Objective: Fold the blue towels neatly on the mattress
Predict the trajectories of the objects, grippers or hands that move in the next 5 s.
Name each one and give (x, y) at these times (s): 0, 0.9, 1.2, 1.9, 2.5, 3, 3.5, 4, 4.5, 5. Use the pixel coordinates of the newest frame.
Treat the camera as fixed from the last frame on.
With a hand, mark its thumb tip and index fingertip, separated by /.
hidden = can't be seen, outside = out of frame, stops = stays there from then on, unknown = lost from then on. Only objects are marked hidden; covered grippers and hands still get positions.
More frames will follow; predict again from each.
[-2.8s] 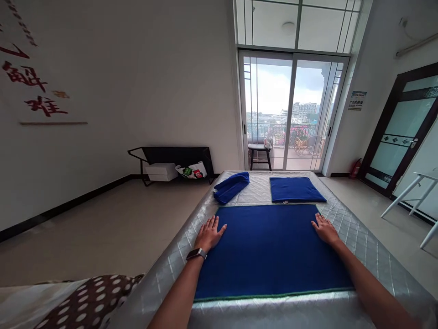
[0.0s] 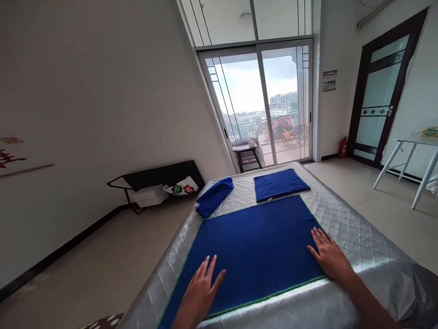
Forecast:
blue towel with green trim: (250, 251) (250, 251) (250, 251) (250, 251) (250, 251) (262, 245) (270, 242) (288, 238) stops
right hand: (306, 245)/(308, 230) (320, 211)/(315, 214) (306, 201)/(304, 202) (291, 197)/(291, 196) (198, 223)/(206, 219) (202, 219)/(206, 219) (247, 187)/(249, 190) (294, 182)/(294, 186) (297, 193)/(297, 194) (293, 194)/(295, 193)

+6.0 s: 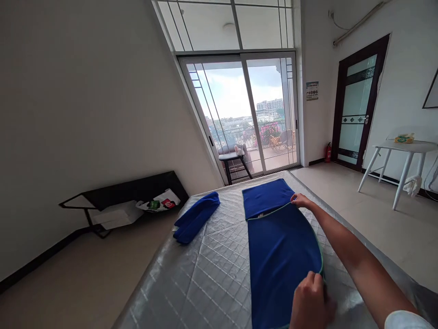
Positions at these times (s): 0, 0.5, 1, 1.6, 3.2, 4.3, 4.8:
blue towel with green trim: (282, 256) (247, 294) outside outside outside (287, 323) (233, 303)
right hand: (288, 203)/(288, 202) (291, 204)/(289, 203) (287, 259)/(286, 249) (305, 256)/(301, 250) outside (370, 263)/(365, 269) outside

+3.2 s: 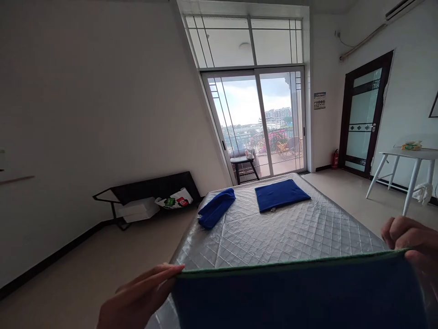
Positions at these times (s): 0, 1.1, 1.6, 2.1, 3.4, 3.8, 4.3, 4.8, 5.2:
blue towel with green trim: (294, 297) (306, 252) (261, 260) (254, 262) stops
left hand: (173, 279)/(180, 271) (237, 191)/(237, 191) (235, 212)/(234, 213) (224, 229)/(225, 226) (226, 225)/(229, 221) (266, 221)/(267, 217) (238, 229)/(234, 223) (238, 229)/(231, 222) (236, 229)/(229, 222)
right hand: (404, 248)/(395, 254) (358, 209)/(356, 214) outside unknown

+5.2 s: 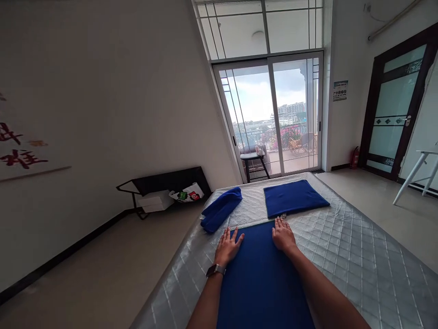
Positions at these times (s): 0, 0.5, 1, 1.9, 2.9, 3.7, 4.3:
left hand: (241, 235)/(234, 226) (280, 236)/(276, 226) (241, 242)/(233, 234) (241, 240)/(233, 233) (277, 252)/(276, 239) (236, 263)/(228, 252) (273, 267)/(271, 249)
right hand: (273, 228)/(275, 218) (274, 229)/(273, 219) (272, 228)/(275, 218) (277, 248)/(278, 234) (277, 249)/(277, 234) (277, 254)/(279, 239) (280, 269)/(281, 249)

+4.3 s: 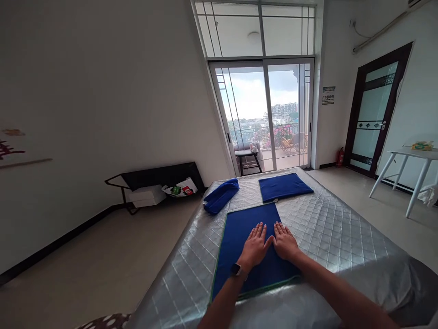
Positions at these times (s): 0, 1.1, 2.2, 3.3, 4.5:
left hand: (267, 236)/(264, 225) (236, 256)/(228, 244) (236, 278)/(229, 261) (222, 295)/(230, 266) (269, 230)/(264, 220)
right hand: (272, 237)/(273, 225) (274, 252)/(277, 237) (273, 254)/(276, 237) (265, 233)/(269, 222) (269, 234)/(272, 223)

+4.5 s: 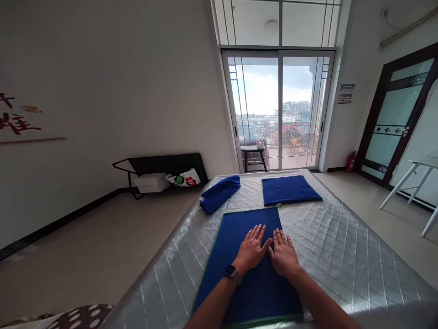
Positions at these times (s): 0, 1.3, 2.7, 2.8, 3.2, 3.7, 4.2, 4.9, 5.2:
left hand: (269, 239)/(265, 226) (228, 236)/(223, 228) (236, 227)/(226, 221) (236, 227)/(226, 221) (235, 230)/(226, 222) (266, 224)/(264, 215) (242, 221)/(239, 215) (236, 220)/(233, 213) (236, 219)/(233, 213)
right hand: (268, 245)/(273, 231) (267, 225)/(271, 216) (268, 220)/(272, 211) (267, 215)/(272, 207) (266, 215)/(271, 207) (266, 216)/(269, 207) (266, 215)/(270, 206) (270, 214)/(273, 206) (269, 220)/(274, 212)

